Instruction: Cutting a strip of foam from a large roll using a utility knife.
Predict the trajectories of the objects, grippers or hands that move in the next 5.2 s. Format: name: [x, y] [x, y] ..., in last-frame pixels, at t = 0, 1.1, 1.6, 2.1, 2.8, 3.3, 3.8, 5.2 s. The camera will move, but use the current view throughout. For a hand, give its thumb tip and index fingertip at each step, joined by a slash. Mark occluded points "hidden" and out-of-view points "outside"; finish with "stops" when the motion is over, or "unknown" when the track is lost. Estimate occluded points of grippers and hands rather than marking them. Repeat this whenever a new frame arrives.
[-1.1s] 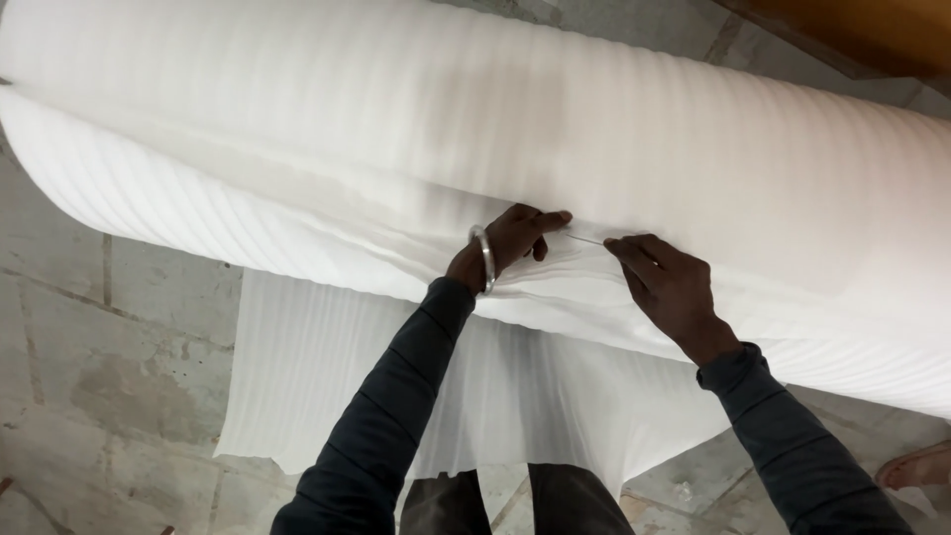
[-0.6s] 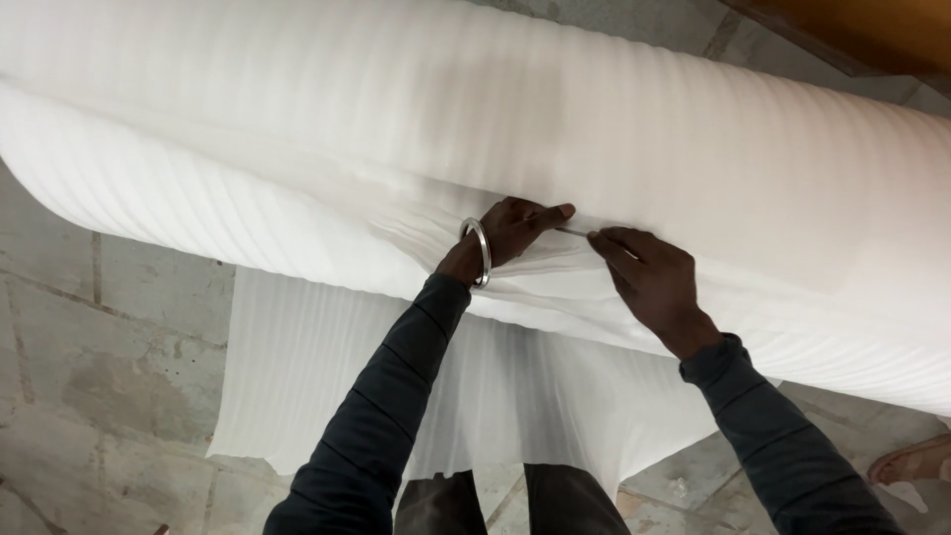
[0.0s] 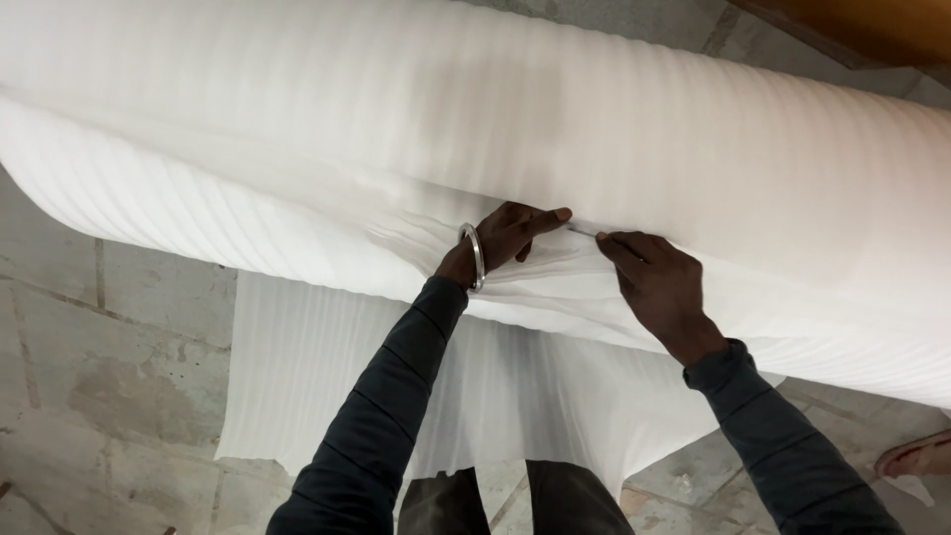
thin utility knife blade: [590, 233] [591, 229] [652, 249] [670, 270] [628, 257] [607, 243] [673, 262] [626, 249]
white foam sheet: [481, 308] [488, 309] [486, 312] [496, 318] stops
left hand: [568, 214]/[555, 241] [576, 221]/[553, 237] [580, 236]/[555, 227] [577, 270]/[570, 220] [584, 277]/[578, 229] [585, 276]/[574, 225] [596, 284]/[587, 234] [606, 230]/[591, 243]
right hand: [618, 254]/[602, 238] [613, 245]/[599, 231] [680, 269]/[665, 257] [695, 291]/[690, 277] [654, 274]/[641, 260] [635, 261]/[620, 243] [704, 284]/[688, 269] [656, 266]/[643, 251]

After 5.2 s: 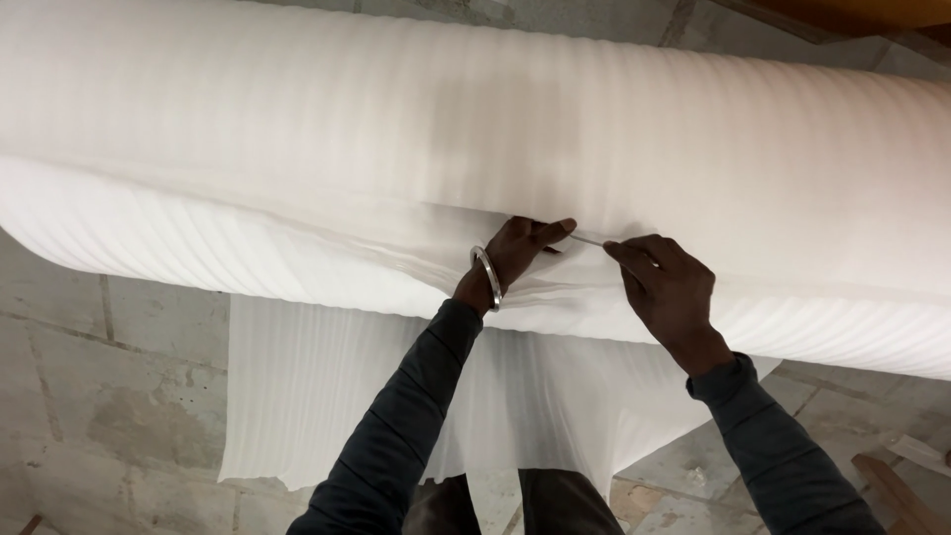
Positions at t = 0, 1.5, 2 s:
thin utility knife blade: [594, 242] [611, 229] [668, 248]
white foam sheet: [478, 320] [485, 315] [501, 311]
left hand: [575, 225]/[566, 238] [598, 213]/[577, 230] [612, 208]/[586, 202]
right hand: [626, 257]/[610, 243] [648, 243]/[628, 230] [702, 258]/[688, 249]

